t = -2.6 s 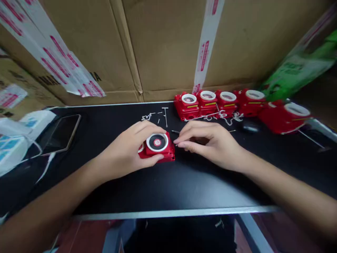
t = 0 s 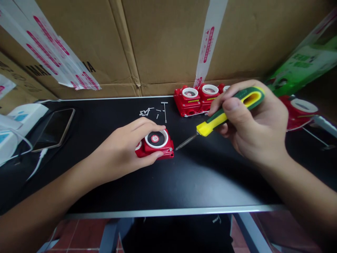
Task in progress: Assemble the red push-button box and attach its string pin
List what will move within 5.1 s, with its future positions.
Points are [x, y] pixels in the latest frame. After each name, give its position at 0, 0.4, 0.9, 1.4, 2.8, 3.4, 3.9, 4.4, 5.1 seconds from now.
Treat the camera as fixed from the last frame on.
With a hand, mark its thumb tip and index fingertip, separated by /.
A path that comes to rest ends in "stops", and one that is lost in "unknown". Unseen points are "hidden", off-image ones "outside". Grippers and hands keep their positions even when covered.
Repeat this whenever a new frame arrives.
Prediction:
green and yellow screwdriver: [220, 118] [217, 121] [216, 121] [216, 122] [214, 106] [200, 118] [200, 118] [197, 117] [182, 116]
right hand: [220, 99]/[223, 101] [209, 110]/[220, 107] [209, 112]/[219, 110] [208, 118]/[219, 111] [206, 92]/[215, 74] [194, 116]/[202, 93] [192, 116]/[203, 94] [188, 128]/[194, 98] [171, 132]/[179, 104]

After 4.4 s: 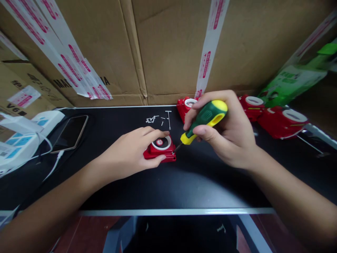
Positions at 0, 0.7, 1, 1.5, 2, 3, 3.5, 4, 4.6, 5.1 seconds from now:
green and yellow screwdriver: [199, 124] [188, 124] [188, 124] [188, 125] [183, 122] [188, 121] [182, 124] [184, 123] [192, 127] [191, 125]
left hand: [162, 157]/[166, 138] [161, 157]/[166, 137] [162, 156]/[165, 137] [166, 155]/[162, 140] [165, 157]/[161, 139] [165, 157]/[159, 140] [165, 157]/[161, 136] [161, 160]/[163, 136] [160, 160]/[175, 133] [157, 160]/[173, 133]
right hand: [192, 132]/[196, 111] [179, 136]/[185, 114] [181, 130]/[182, 121] [180, 140]/[182, 125] [179, 130]/[176, 110] [171, 138]/[180, 122] [178, 139]/[173, 120] [181, 140]/[176, 119] [180, 150]/[182, 128] [182, 147]/[185, 125]

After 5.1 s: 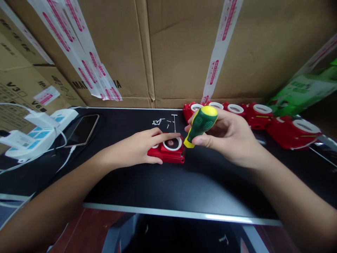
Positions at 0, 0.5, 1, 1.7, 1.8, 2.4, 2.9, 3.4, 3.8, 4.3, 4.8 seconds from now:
green and yellow screwdriver: [197, 129] [198, 128] [202, 128] [192, 136] [194, 139] [191, 137] [198, 131] [201, 130] [194, 132] [192, 134] [189, 134]
small silver screw: hidden [182, 155] hidden hidden hidden [188, 161] [186, 159] [185, 157] [186, 158] [188, 159] hidden
left hand: [161, 161]/[179, 136] [164, 160]/[178, 136] [165, 159]/[165, 139] [178, 160]/[173, 141] [177, 161]/[173, 143] [177, 162]/[174, 143] [177, 162]/[172, 141] [178, 163]/[169, 143] [177, 162]/[171, 143] [176, 161]/[172, 144] [177, 164]/[172, 144]
right hand: [188, 148]/[191, 128] [199, 133]/[190, 112] [196, 143]/[191, 119] [191, 162]/[185, 142] [193, 165]/[187, 143] [195, 164]/[183, 140] [190, 152]/[181, 125] [184, 156]/[194, 133] [186, 158]/[194, 132] [192, 150]/[184, 138] [179, 161]/[189, 137]

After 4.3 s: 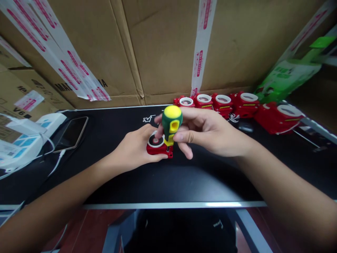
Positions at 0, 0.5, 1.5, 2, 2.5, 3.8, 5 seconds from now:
red push-button box with white ring: [158, 145] [157, 147] [168, 147] [160, 149] [156, 147] [162, 148] [160, 148]
green and yellow screwdriver: [171, 127] [168, 127] [169, 107] [160, 114] [190, 127] [189, 137] [200, 106]
left hand: [166, 155]/[162, 139] [167, 158]/[162, 139] [172, 164]/[168, 140] [163, 168]/[165, 140] [142, 158]/[155, 133] [165, 165]/[163, 143] [162, 166]/[164, 141]
right hand: [171, 143]/[164, 131] [158, 154]/[170, 130] [166, 110]/[166, 110] [158, 118]/[159, 112] [183, 129]/[180, 128] [186, 138]/[173, 129] [240, 57]/[211, 100]

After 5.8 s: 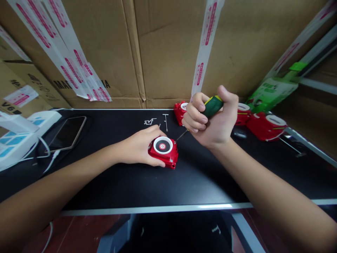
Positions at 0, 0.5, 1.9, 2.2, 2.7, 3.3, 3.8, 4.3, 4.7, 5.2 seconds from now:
green and yellow screwdriver: [203, 115] [200, 114] [182, 116] [188, 115] [188, 115] [192, 116] [190, 119] [189, 120] [192, 118] [187, 121]
small silver screw: [175, 143] [175, 143] [175, 143] [175, 143] [177, 145] stops
right hand: [249, 65]/[207, 111] [244, 65]/[205, 107] [203, 85]/[175, 104] [208, 80]/[177, 104] [211, 77]/[173, 109] [214, 74]/[181, 119] [207, 88]/[191, 105] [210, 84]/[182, 106] [231, 70]/[180, 108] [197, 94]/[185, 105]

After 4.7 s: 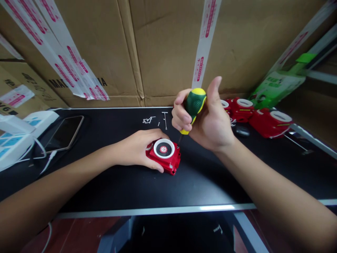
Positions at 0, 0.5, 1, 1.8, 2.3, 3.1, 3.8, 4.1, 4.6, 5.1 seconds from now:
green and yellow screwdriver: [191, 115] [185, 119] [186, 118] [181, 113] [183, 109] [185, 111] [188, 112] [192, 113] [192, 118] [187, 116]
small silver screw: [179, 147] [178, 146] [180, 147] [177, 145] [175, 142] [173, 141] [178, 145] stops
left hand: [166, 175]/[170, 145] [166, 175]/[169, 145] [166, 174]/[172, 144] [163, 170]/[168, 141] [163, 167]/[166, 139] [163, 167]/[166, 138] [164, 171]/[167, 142] stops
right hand: [234, 60]/[178, 105] [196, 88]/[183, 101] [202, 96]/[176, 94] [179, 123]/[175, 108] [171, 119]/[171, 106] [180, 120]/[179, 106] [230, 65]/[176, 93] [219, 67]/[182, 102] [213, 100]/[182, 108] [196, 101]/[178, 104]

